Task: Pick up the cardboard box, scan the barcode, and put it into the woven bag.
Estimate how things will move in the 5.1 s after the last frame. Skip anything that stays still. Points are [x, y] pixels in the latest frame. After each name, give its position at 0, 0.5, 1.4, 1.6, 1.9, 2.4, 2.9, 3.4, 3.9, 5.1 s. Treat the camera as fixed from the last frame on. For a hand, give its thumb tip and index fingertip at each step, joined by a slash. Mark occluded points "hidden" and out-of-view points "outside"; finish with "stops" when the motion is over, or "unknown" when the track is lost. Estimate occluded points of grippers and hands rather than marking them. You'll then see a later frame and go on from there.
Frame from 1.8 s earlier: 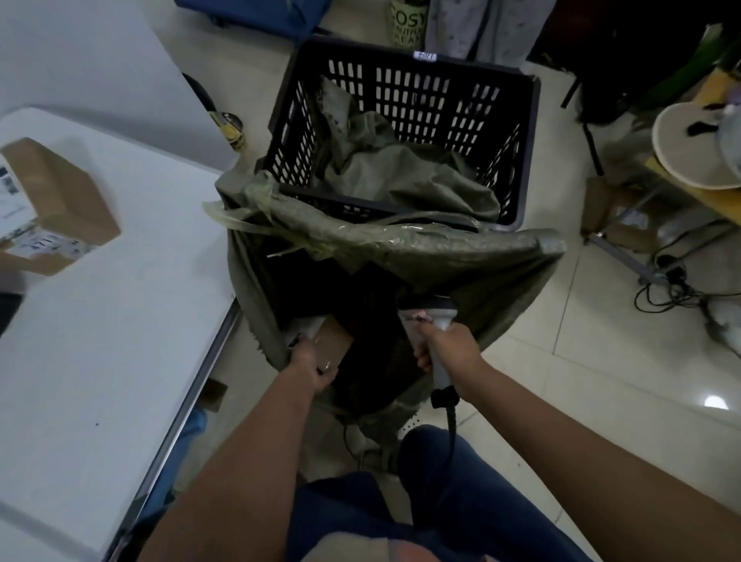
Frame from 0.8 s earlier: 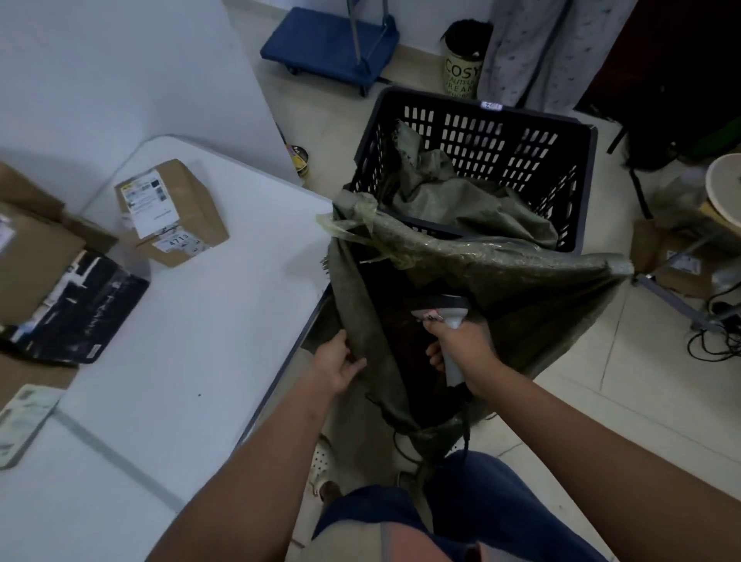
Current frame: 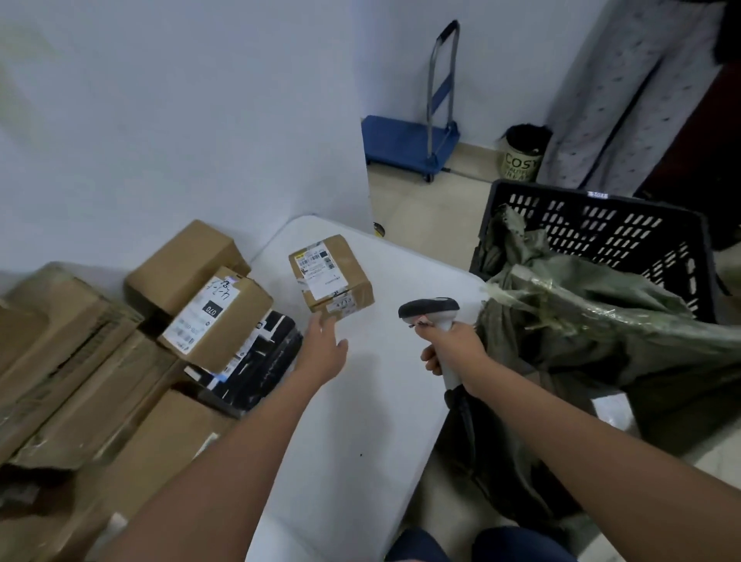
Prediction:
handheld barcode scanner: [435, 327] [432, 325] [435, 375] [441, 380] [446, 385] [454, 368] [467, 366] [467, 365] [539, 366] [678, 409]
cardboard box with yellow-marked label: [331, 277] [335, 281] [389, 391] [391, 395] [388, 405] [380, 396] [392, 391] [394, 389] [437, 381] [544, 421]
left hand: [345, 337]/[331, 318] [332, 327]/[337, 293] [363, 404]/[341, 381] [378, 411]/[353, 393] [374, 437]/[346, 408] [378, 430]/[341, 398] [390, 422]/[351, 393] [390, 417]/[352, 388] [412, 405]/[385, 387] [502, 422]/[510, 432]
right hand: [417, 325]/[422, 335] [413, 325]/[416, 336] [414, 372]/[421, 388] [419, 382]/[426, 395] [425, 389]/[429, 400] [432, 375]/[438, 387] [445, 373]/[456, 386] [446, 372]/[457, 385] [519, 362]/[522, 379] [661, 400]/[666, 418]

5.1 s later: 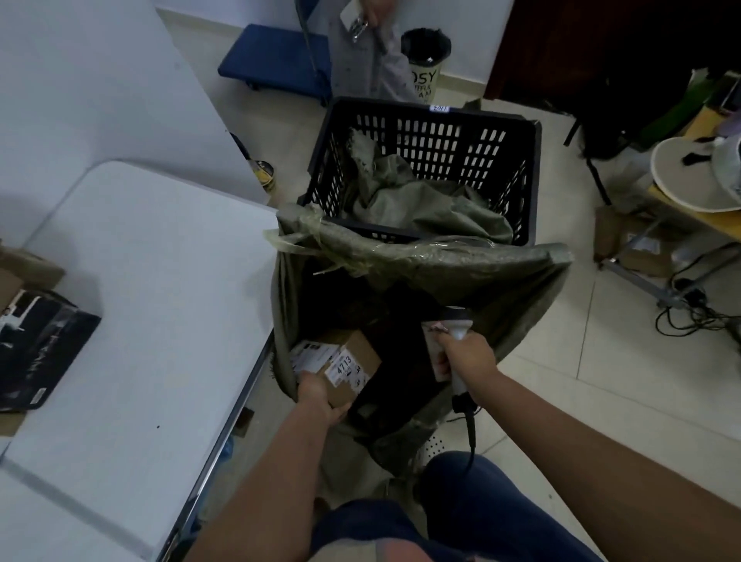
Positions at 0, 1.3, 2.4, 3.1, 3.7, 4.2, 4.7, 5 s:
handheld barcode scanner: [449, 338] [413, 335] outside [15, 296] [112, 343] [125, 351] [124, 361] [119, 368]
cardboard box with yellow-marked label: [336, 366] [393, 395] stops
narrow cardboard box with 070 label: outside outside outside outside [70, 418] [71, 397] [65, 398] [65, 399]
green woven bag: [399, 319] [404, 329] [405, 291] stops
left hand: [312, 371]/[330, 376] [280, 383]/[285, 387] outside outside [26, 429]/[74, 364] [23, 406]/[14, 356] [110, 403]/[106, 391] [102, 406]/[105, 400]
right hand: [436, 332]/[438, 349] [394, 333]/[398, 354] outside outside/[17, 313] [87, 355]/[106, 359] [100, 362]/[122, 367] [100, 373]/[116, 383] [89, 380]/[114, 392]

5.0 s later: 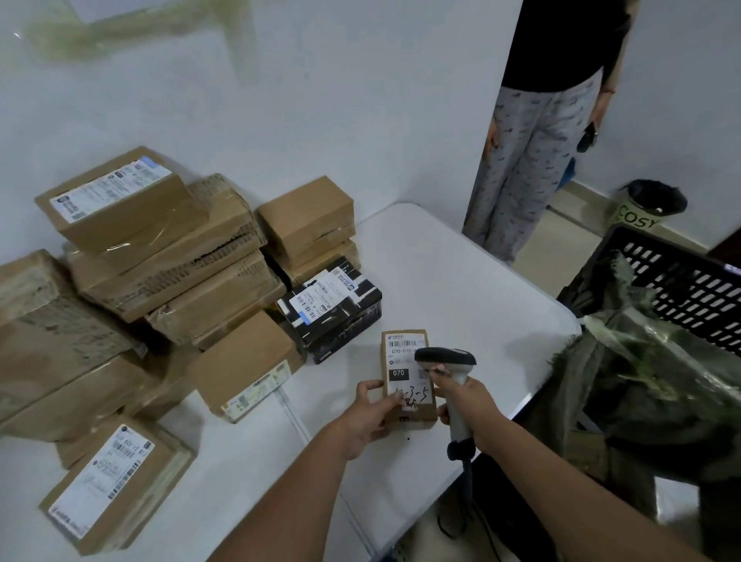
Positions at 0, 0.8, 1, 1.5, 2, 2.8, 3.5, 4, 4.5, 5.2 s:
handheld barcode scanner: [450, 374] [482, 370] [487, 343] [494, 324] [499, 324] [679, 427] outside outside outside [477, 362]
narrow cardboard box with 070 label: [409, 378] [420, 370] [410, 355] [409, 342] [415, 341] [550, 384] [712, 506] [623, 451] [690, 481] hidden
left hand: [404, 394]/[385, 387] [413, 395]/[384, 358] [412, 383]/[373, 346] [411, 371]/[389, 345] [415, 369]/[391, 342] [512, 395]/[505, 403] [657, 481]/[664, 511] [573, 444]/[569, 445] [606, 453]/[588, 453] [375, 381]/[379, 386]
right hand: [429, 372]/[431, 390] [461, 366]/[460, 377] [465, 341]/[465, 355] [472, 324]/[479, 341] [476, 324]/[485, 341] [656, 414]/[644, 433] outside outside [731, 479]/[729, 498] [457, 363]/[460, 374]

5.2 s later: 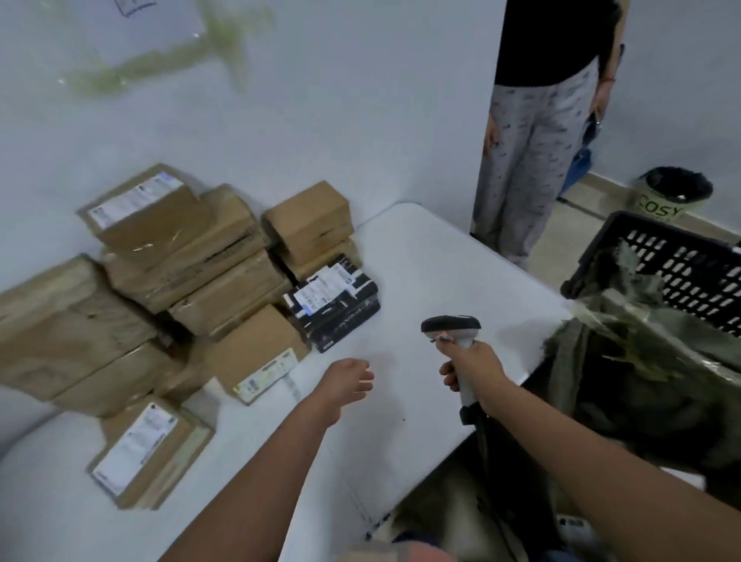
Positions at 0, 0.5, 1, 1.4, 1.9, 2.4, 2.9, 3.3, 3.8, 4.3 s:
handheld barcode scanner: [456, 342] [399, 318] [419, 320] [437, 321] [416, 338] [424, 325] [417, 313] [418, 316] [417, 316] [527, 363]
black box with white label: [332, 301] [340, 299] [381, 316] [381, 363] [374, 357] [365, 343] [364, 335] [363, 335] [362, 335] [400, 332]
left hand: [366, 363]/[371, 368] [320, 331]/[307, 303] [385, 352]/[352, 303] [325, 356]/[357, 315] [365, 357]/[336, 351] [353, 354]/[326, 326] [358, 349]/[328, 321] [357, 348]/[329, 321] [358, 347]/[328, 321] [387, 339]/[366, 326]
right hand: [437, 343]/[441, 354] [382, 320]/[389, 331] [401, 319]/[406, 333] [420, 320]/[423, 333] [398, 335]/[401, 349] [405, 323]/[408, 331] [398, 313]/[403, 326] [399, 317]/[404, 329] [398, 316]/[405, 330] [506, 356]/[506, 374]

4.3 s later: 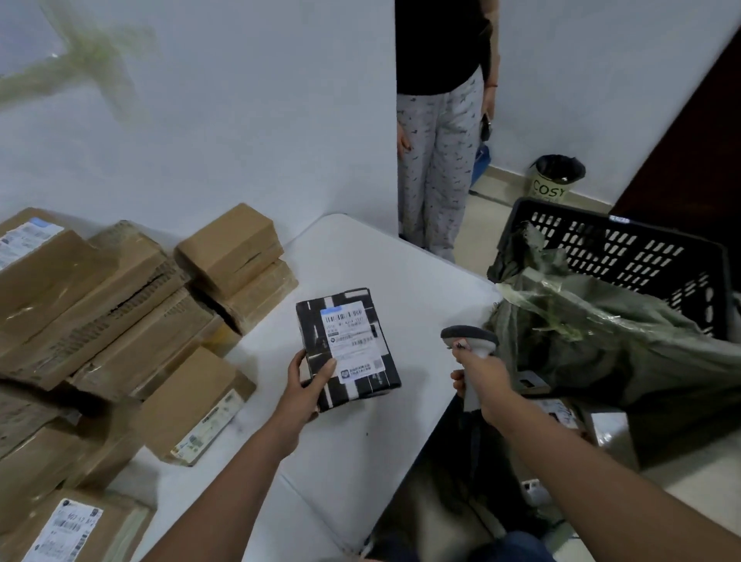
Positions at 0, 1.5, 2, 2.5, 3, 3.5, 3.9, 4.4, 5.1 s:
handheld barcode scanner: [471, 351] [669, 406] [589, 388] [533, 394] [527, 359] [291, 380] [211, 412] [222, 418] [280, 418]
black box with white label: [347, 348] [561, 373] [542, 369] hidden hidden hidden hidden hidden hidden
cardboard box with large white label: [81, 528] [81, 528] [81, 528] [81, 528] [81, 528] [81, 528] [88, 543] [166, 529] [267, 472]
green woven bag: [602, 377] [602, 377] [617, 389] [629, 381] [652, 377] stops
left hand: [335, 359]/[311, 349] [533, 385]/[526, 394] [500, 407]/[477, 410] [484, 424]/[475, 425] [468, 403]/[474, 402] [221, 465]/[227, 439] [118, 551]/[70, 528] [133, 522]/[91, 514] [251, 497]/[210, 475]
right hand: [452, 349]/[454, 366] [653, 401]/[653, 413] [577, 388]/[577, 397] [519, 392]/[516, 395] [516, 365]/[516, 376] [278, 393]/[282, 399] [196, 430]/[209, 436] [206, 435]/[216, 440] [259, 426]/[270, 443]

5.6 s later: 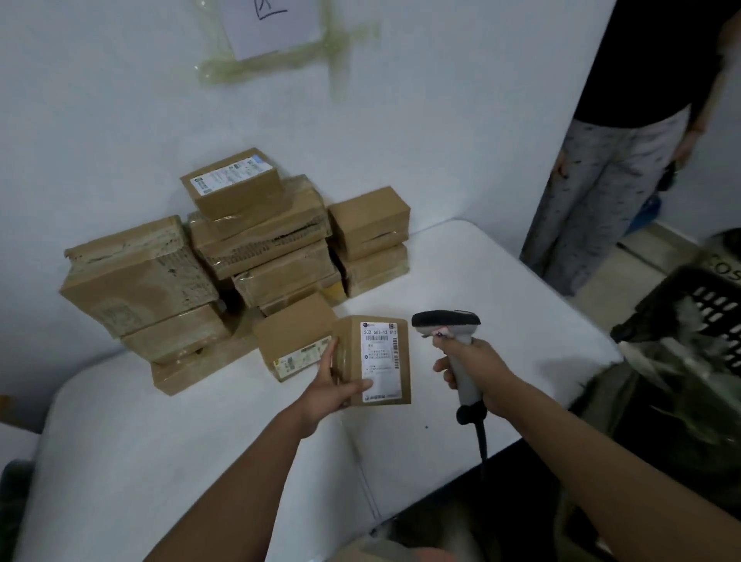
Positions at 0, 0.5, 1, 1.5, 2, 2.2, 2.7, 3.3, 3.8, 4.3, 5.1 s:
handheld barcode scanner: [453, 338] [510, 337] [502, 324] [528, 339] outside outside outside outside [559, 385] [403, 329] [405, 337]
cardboard box with large white label: [373, 360] [415, 350] [413, 337] [425, 345] [627, 482] outside [613, 460] [641, 466] [641, 466] hidden hidden
cardboard box with greenish side label: [296, 335] [296, 335] [296, 335] [296, 335] [296, 335] [296, 335] [296, 335] [296, 335] [296, 335] [301, 331] [329, 343]
left hand: [373, 383]/[337, 338] [424, 373]/[385, 327] [419, 358]/[381, 315] [426, 358]/[396, 325] [615, 458]/[612, 475] [673, 534]/[651, 557] [622, 457]/[629, 473] [663, 488]/[669, 487] [489, 398]/[488, 400] [297, 358]/[291, 323] [316, 369]/[305, 322]
right hand: [434, 339]/[434, 350] [489, 341]/[496, 357] [484, 326]/[491, 342] [508, 336]/[510, 349] [738, 474]/[738, 495] outside outside [740, 504]/[735, 517] [542, 389]/[544, 403] [386, 331]/[390, 340] [388, 339]/[391, 347]

